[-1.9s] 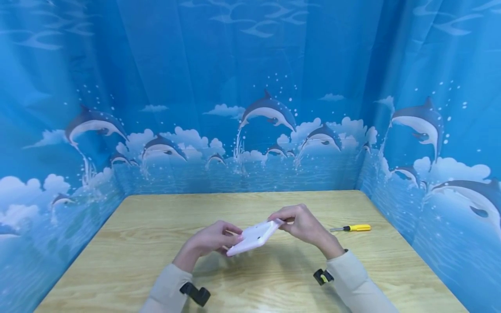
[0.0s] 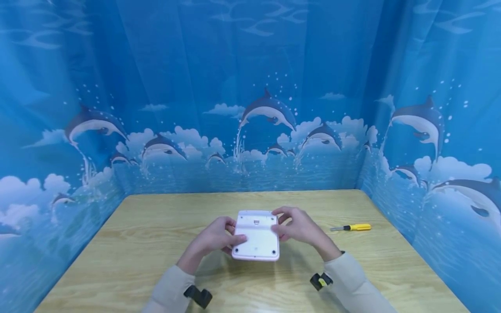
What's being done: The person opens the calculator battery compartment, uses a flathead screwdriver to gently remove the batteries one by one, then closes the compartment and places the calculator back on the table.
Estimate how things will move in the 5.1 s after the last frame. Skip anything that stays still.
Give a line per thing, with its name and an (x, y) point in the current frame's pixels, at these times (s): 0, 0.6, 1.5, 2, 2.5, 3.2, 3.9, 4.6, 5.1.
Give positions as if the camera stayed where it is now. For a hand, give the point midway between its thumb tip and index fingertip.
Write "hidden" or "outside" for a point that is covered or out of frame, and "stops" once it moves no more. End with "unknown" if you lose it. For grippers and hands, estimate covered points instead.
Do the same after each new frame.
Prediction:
left hand: (242, 236) (241, 236) (240, 239) (239, 239) (239, 240) (238, 238) (236, 237) (234, 231) (235, 227)

